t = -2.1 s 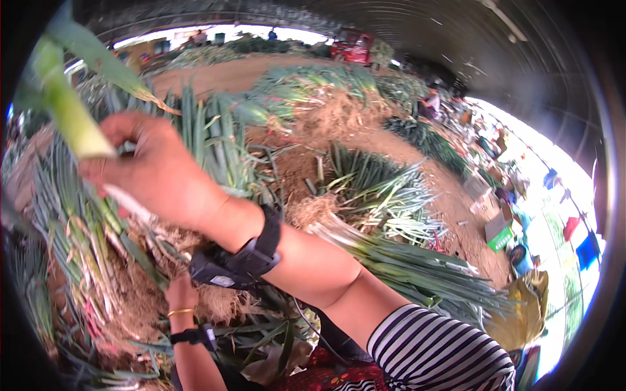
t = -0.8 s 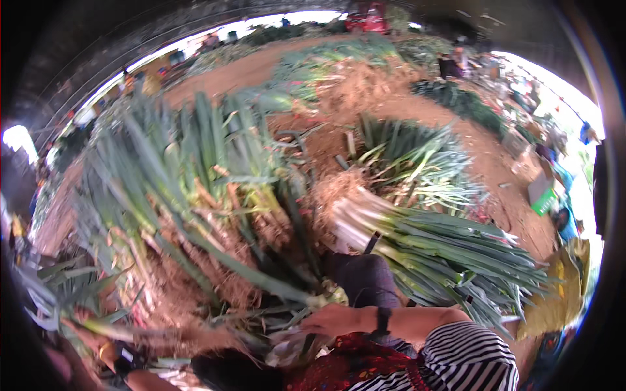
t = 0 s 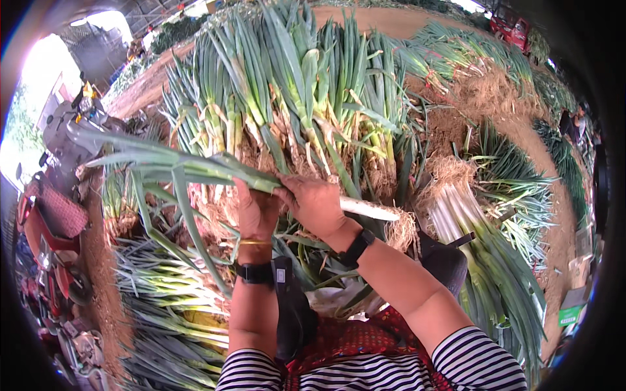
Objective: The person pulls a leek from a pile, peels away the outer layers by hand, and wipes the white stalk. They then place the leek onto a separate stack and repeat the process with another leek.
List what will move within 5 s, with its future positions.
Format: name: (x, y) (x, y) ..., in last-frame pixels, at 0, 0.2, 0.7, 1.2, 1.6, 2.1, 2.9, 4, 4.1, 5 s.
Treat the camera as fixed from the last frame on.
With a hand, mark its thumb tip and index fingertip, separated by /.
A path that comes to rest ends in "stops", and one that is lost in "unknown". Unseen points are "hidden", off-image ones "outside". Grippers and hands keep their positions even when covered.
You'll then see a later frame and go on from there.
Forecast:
leek with white stalk and roots: (259, 181) (257, 176) (252, 186) (209, 199) (249, 197) (249, 198) (264, 207) (253, 209) (255, 210) (259, 215)
left hand: (233, 178)/(258, 167) (236, 173)/(257, 164) (227, 175)/(243, 170) (179, 181)/(192, 176) (220, 177)/(228, 161) (226, 177)/(227, 160) (221, 175)/(253, 173) (204, 177)/(217, 184) (203, 179)/(216, 186) (206, 187)/(218, 184)
right hand: (278, 192)/(282, 178) (279, 187)/(285, 178) (319, 153)/(314, 161) (405, 265)/(407, 259) (294, 214)/(295, 201) (296, 216)/(296, 207) (341, 201)/(333, 204) (320, 234)/(313, 217) (320, 232)/(315, 216) (319, 241)/(324, 234)

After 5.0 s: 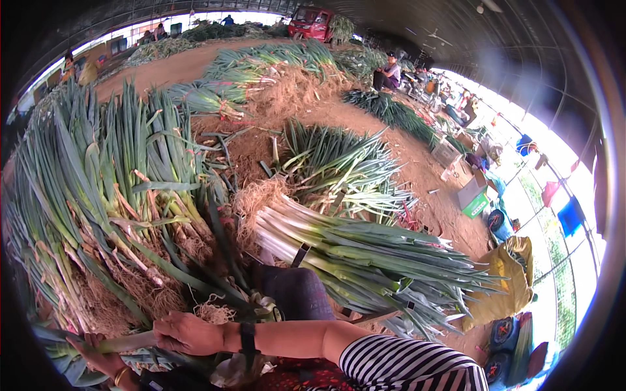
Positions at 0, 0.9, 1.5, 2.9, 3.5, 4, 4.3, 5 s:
leek with white stalk and roots: (112, 345) (93, 350) (93, 338) (98, 350) (101, 346) (104, 372) hidden hidden
left hand: (69, 336)/(75, 330) (69, 342)/(58, 334) (78, 338)/(72, 328) (74, 344)/(73, 337) (93, 335)/(83, 336) (84, 360)/(63, 350) unknown
right hand: (163, 346)/(163, 337) (241, 378)/(236, 367) (149, 306)/(132, 298) (166, 299)/(162, 297) (147, 335)/(125, 321) (182, 353)/(174, 338) (206, 366)/(197, 356) (222, 348)/(216, 341)

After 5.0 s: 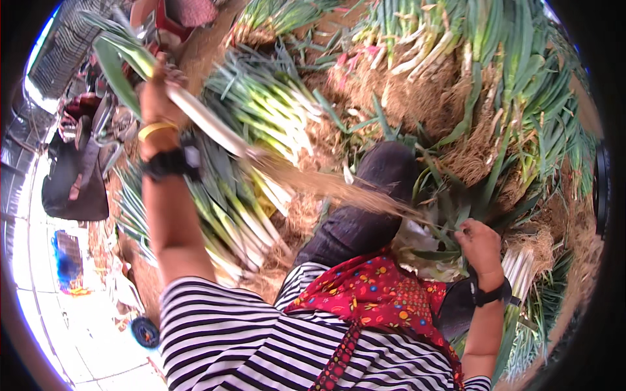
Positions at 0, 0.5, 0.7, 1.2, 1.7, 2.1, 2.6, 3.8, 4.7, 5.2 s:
leek with white stalk and roots: (168, 88) (196, 246) (218, 240) hidden hidden hidden hidden hidden hidden hidden
thick leek with broad green leaves: (511, 83) (511, 83) (511, 83) (511, 83) (511, 83) (506, 100) (539, 100) (466, 106) (491, 112) (451, 110)
left hand: (162, 62)/(165, 64) (216, 245)/(201, 243) (234, 245)/(216, 246) (272, 152)/(261, 147) (472, 112)/(461, 98) (493, 109)/(487, 102) (493, 105)/(490, 104) (469, 67)/(471, 75) (485, 86)/(480, 84) (460, 64)/(454, 67)
right hand: (460, 234)/(465, 228) (452, 238)/(454, 229) (460, 234)/(462, 224) (464, 233)/(467, 235) (494, 192)/(494, 193) (481, 152)/(492, 151) (513, 171)/(518, 165) (466, 245)/(469, 246) (451, 184)/(458, 181) (475, 262)/(482, 257)

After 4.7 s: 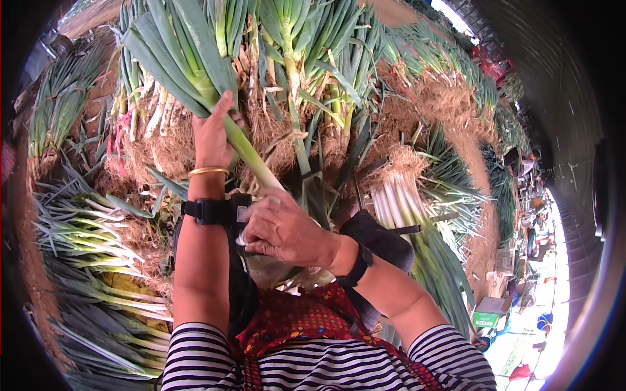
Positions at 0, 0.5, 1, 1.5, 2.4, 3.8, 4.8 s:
thick leek with broad green leaves: (238, 140) (212, 142) (187, 137) (187, 143) (189, 142) (174, 145) (200, 157)
left hand: (230, 94)/(226, 93) (193, 89)/(191, 94) (155, 92)/(158, 96) (152, 95)/(158, 99) (140, 107)/(150, 98) (112, 126)/(128, 105) (152, 105)/(170, 96)
right hand: (250, 244)/(254, 235) (336, 276)/(340, 265) (337, 253)/(341, 223) (319, 255)/(312, 247) (286, 202)/(281, 181) (343, 177)/(339, 179) (289, 209)/(287, 208)

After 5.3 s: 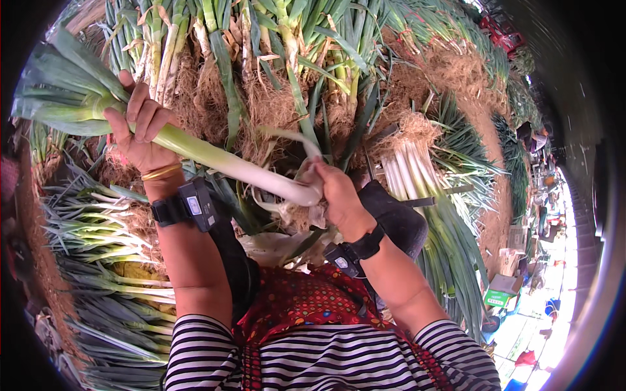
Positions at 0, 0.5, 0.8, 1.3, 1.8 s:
thick leek with broad green leaves: (181, 142) (161, 162) (167, 175) (188, 197) (163, 217)
left hand: (106, 116)/(133, 69) (88, 133)/(109, 88) (84, 137)/(103, 90) (76, 155)/(100, 81) (38, 157)/(64, 82)
right hand: (314, 160)/(302, 173) (336, 175)/(351, 147) (309, 223)/(301, 213) (323, 222)/(320, 222) (325, 255)/(307, 251)

